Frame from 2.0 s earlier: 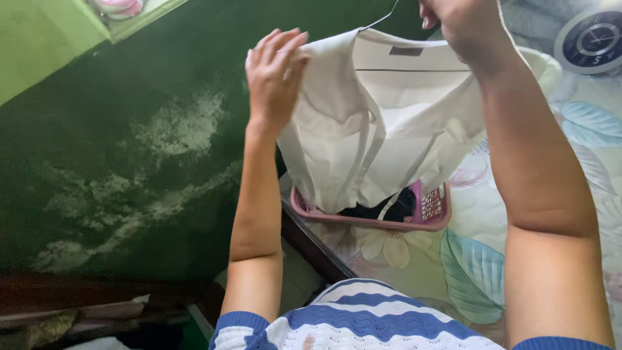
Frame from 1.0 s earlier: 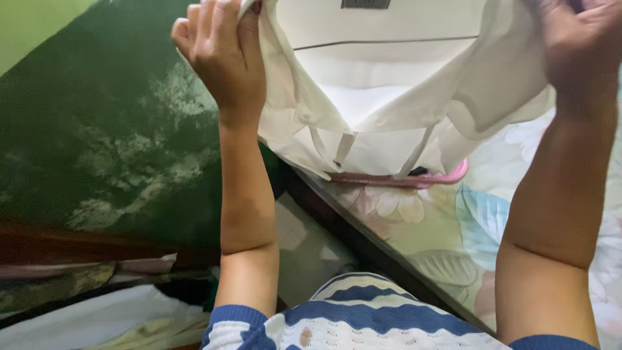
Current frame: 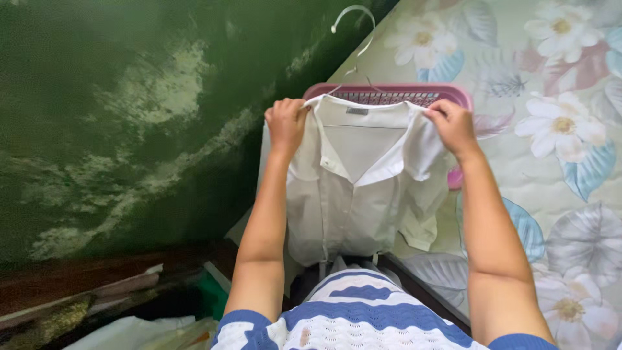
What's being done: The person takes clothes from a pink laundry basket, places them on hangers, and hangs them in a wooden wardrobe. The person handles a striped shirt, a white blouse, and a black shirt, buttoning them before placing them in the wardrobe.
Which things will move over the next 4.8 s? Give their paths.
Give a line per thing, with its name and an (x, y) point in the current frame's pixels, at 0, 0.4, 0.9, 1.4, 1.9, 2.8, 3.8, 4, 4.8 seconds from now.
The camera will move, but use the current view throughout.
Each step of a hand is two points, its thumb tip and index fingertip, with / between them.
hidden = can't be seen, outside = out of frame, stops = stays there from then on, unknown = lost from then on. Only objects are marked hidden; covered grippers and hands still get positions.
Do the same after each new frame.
white blouse: (355, 190) (362, 172) (355, 164) (351, 173) stops
wire hanger: (362, 102) (361, 93) (356, 82) stops
left hand: (307, 107)/(305, 103) (314, 112)/(314, 112) (321, 127)/(316, 122) (338, 159)/(336, 164) (332, 152)/(330, 158) (335, 155)/(338, 154) (339, 157)/(340, 152) (341, 158)/(342, 153) (340, 146)/(339, 146)
right hand: (429, 111)/(430, 109) (406, 112)/(408, 110) (383, 132)/(384, 134) (369, 156)/(371, 155) (359, 152)/(362, 150) (354, 154)/(353, 153) (349, 146)/(350, 145) (344, 146)/(345, 145) (343, 142)/(343, 142)

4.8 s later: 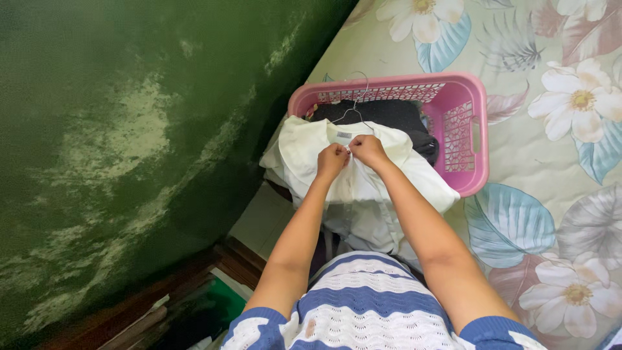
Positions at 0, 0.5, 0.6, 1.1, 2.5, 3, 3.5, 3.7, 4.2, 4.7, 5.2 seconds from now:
white blouse: (358, 187) (357, 185) (357, 184) (358, 183) (366, 181) (366, 178) (365, 178) (364, 179) (366, 174) (371, 175) (367, 169)
wire hanger: (353, 122) (353, 122) (353, 122) (353, 122) (353, 122) (353, 122) (353, 122) (353, 122) (353, 122) (353, 122) (366, 110)
left hand: (347, 152)/(346, 152) (351, 150)/(346, 150) (350, 150)/(346, 150) (348, 147)/(348, 147) (355, 166)/(353, 165) (355, 165)/(355, 165) (355, 164)/(355, 163) (358, 166)/(353, 167) (360, 161)/(356, 162) (356, 159)/(355, 162) (337, 129)/(335, 117)
right hand: (350, 148)/(351, 147) (353, 142)/(354, 143) (353, 142)/(354, 143) (352, 141)/(355, 142) (361, 163)/(364, 160) (357, 161)/(358, 161) (357, 160)/(357, 161) (355, 161)/(359, 163) (358, 154)/(362, 153) (370, 139)/(371, 131) (368, 100)/(372, 94)

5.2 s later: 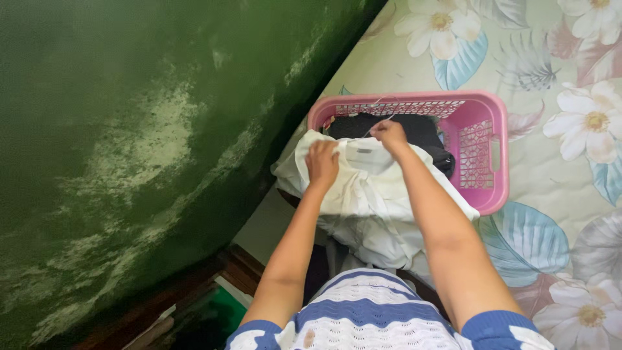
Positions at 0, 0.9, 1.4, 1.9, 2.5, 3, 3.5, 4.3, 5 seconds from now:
white blouse: (364, 196) (433, 172) (451, 124) (427, 115) (441, 132) (464, 127) (457, 132) (388, 142) (380, 146)
wire hanger: (377, 134) (486, 78) outside outside outside hidden hidden outside outside
left hand: (338, 155)/(337, 144) (353, 61)/(352, 46) (262, 18)/(267, 5) outside outside outside outside outside outside
right hand: (368, 132)/(371, 127) (457, 5)/outside outside outside outside outside outside outside outside

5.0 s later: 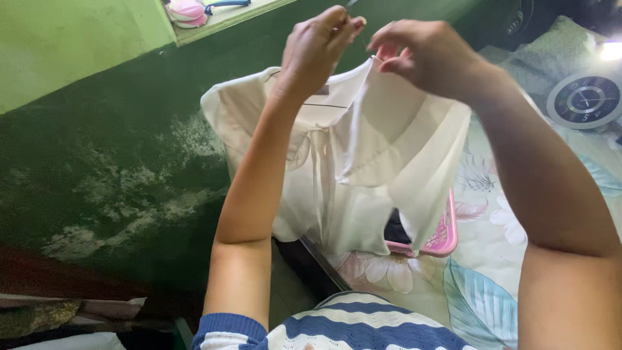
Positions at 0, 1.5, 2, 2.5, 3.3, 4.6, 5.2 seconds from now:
white blouse: (345, 170) hidden (341, 138) (304, 147) (268, 204) outside hidden
wire hanger: (345, 58) hidden (333, 44) (284, 61) (198, 138) outside hidden

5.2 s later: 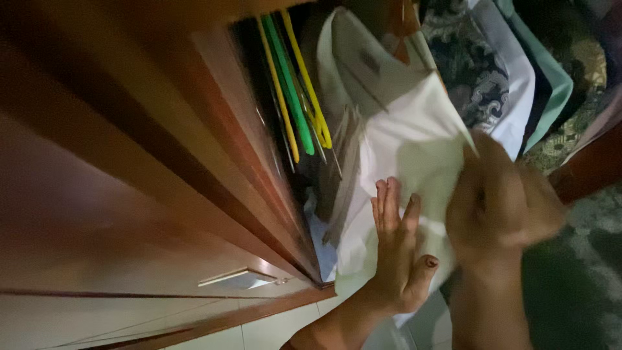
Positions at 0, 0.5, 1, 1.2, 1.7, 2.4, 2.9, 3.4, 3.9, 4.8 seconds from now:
white blouse: (398, 165) (349, 166) (356, 174) (378, 163) (377, 158) (377, 158) (377, 158) (377, 158) (377, 158) hidden
wire hanger: (384, 63) (370, 76) (359, 85) (356, 88) (356, 88) hidden hidden hidden hidden hidden
wire hanger: (328, 146) (328, 146) (328, 146) (328, 146) (331, 140) (382, 122) (423, 156) (481, 223) outside outside
orange and white striped shirt: (406, 34) (406, 34) (416, 140) (435, 115) (435, 115) (435, 115) (435, 115) (435, 115) (435, 115) hidden
left hand: (430, 257)/(410, 194) (380, 239)/(344, 192) (351, 217)/(342, 198) (371, 219)/(363, 192) (361, 215)/(337, 171) (407, 215)/(391, 160) (443, 222)/(447, 184) (489, 189)/(496, 175) outside outside
right hand: (477, 149)/(474, 139) (389, 224)/(386, 193) (447, 190)/(450, 175) (453, 210)/(455, 197) (347, 167)/(344, 150) (416, 162)/(407, 143) (519, 233)/(501, 224) outside outside outside

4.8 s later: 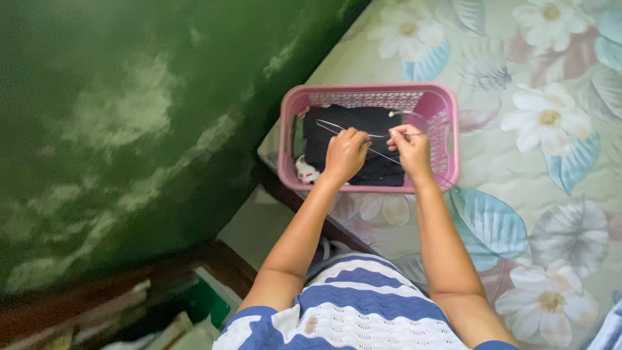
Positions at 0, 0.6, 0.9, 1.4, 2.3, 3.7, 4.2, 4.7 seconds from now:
wire hanger: (387, 146) (396, 144) (397, 142) (392, 124) (415, 85) (420, 66) (431, 37) (446, 31)
black shirt: (355, 144) (355, 144) (354, 139) (361, 130) (365, 143) (346, 133) (366, 126) (361, 125)
left hand: (368, 144)/(367, 141) (364, 172)/(362, 171) (355, 163)/(358, 156) (331, 118)/(330, 114) (371, 117)/(353, 92) (282, 56)/(280, 46) (292, 82)/(284, 45) (273, 39)/(270, 21)
right hand: (393, 130)/(391, 132) (398, 135)/(396, 134) (397, 137)/(393, 134) (372, 141)/(380, 124) (397, 79)/(396, 72) (427, 41)/(421, 53) outside/(443, 4) outside

